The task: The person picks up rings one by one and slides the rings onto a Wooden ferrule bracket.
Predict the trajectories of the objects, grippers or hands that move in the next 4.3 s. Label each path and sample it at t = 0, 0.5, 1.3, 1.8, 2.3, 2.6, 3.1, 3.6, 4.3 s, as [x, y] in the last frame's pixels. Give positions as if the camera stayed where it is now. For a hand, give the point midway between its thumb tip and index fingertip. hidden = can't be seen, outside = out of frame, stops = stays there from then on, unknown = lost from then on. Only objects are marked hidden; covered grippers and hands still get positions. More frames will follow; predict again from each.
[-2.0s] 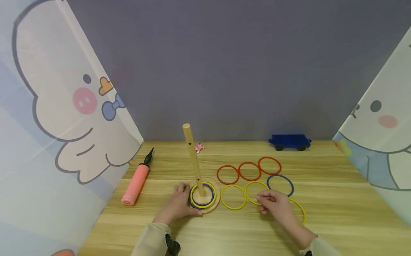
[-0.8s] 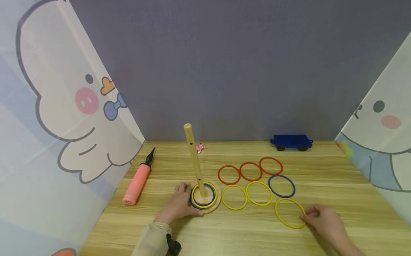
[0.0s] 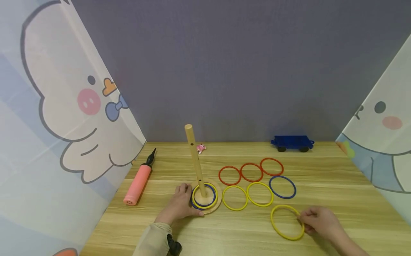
yellow plastic ring: [287, 222] [277, 215] [265, 204] [255, 198] [244, 191] [238, 186] [230, 176] [220, 165] [205, 147]
right hand: [304, 225] [294, 216] [280, 203] [270, 197] [259, 189] [254, 185] [246, 174] [236, 162] [223, 144]

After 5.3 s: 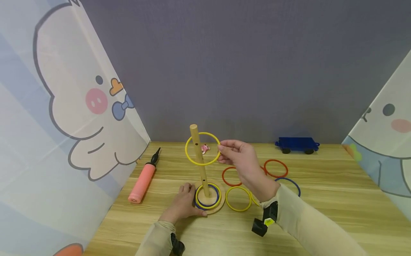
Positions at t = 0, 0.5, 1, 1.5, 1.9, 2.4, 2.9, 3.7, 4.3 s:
yellow plastic ring: [203, 149] [207, 165] [209, 182] [209, 193] stops
right hand: [219, 146] [222, 164] [220, 181] [220, 190] [219, 193] [226, 195] [246, 198] [252, 203] [249, 201]

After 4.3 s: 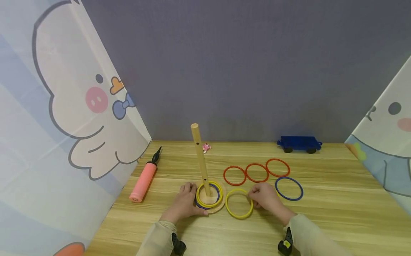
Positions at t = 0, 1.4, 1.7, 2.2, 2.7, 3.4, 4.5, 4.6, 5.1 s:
yellow plastic ring: [239, 203] [224, 170] [220, 161] [214, 147] [208, 136] [203, 139] [210, 173] [210, 176] [211, 189]
right hand: [250, 201] [237, 164] [235, 154] [231, 137] [225, 128] [219, 131] [222, 168] [222, 171] [221, 185]

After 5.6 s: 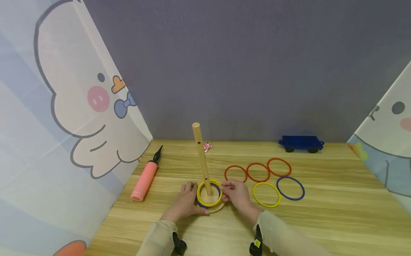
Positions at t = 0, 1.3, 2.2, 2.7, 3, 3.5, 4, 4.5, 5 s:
blue plastic ring: [291, 188] [291, 188] [290, 188] [291, 198] [290, 199] [285, 193] [275, 187] [264, 186] [254, 183]
right hand: [220, 190] [278, 191] [307, 196] [308, 201] [306, 203] [301, 195] [291, 188] [279, 185] [270, 182]

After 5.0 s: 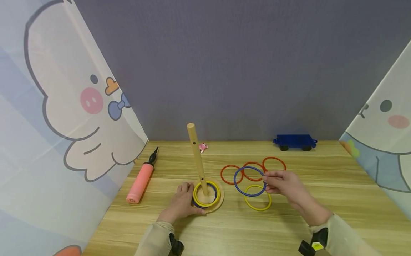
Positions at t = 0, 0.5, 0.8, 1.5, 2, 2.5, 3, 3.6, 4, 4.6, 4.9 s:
blue plastic ring: [250, 181] [241, 178] [235, 172] [221, 154] [209, 142] [202, 135] [202, 135] [205, 150] [206, 160] [208, 179] [209, 187]
right hand: [265, 180] [257, 177] [250, 171] [239, 151] [228, 137] [220, 130] [218, 131] [219, 145] [220, 156] [220, 176] [219, 184]

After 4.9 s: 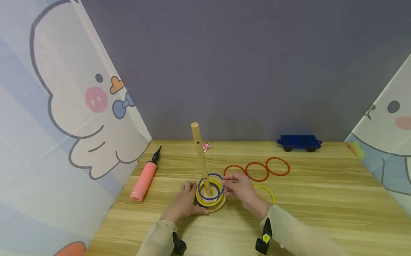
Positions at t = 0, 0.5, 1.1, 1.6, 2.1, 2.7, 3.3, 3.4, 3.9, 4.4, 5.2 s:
yellow plastic ring: [261, 198] [261, 198] [261, 198] [261, 198] [260, 198] [261, 205] [261, 212] [260, 212] [252, 206] [247, 196] [237, 186]
right hand: [222, 184] [220, 191] [232, 194] [256, 197] [275, 202] [276, 208] [276, 212] [275, 211] [266, 206] [260, 196] [252, 185]

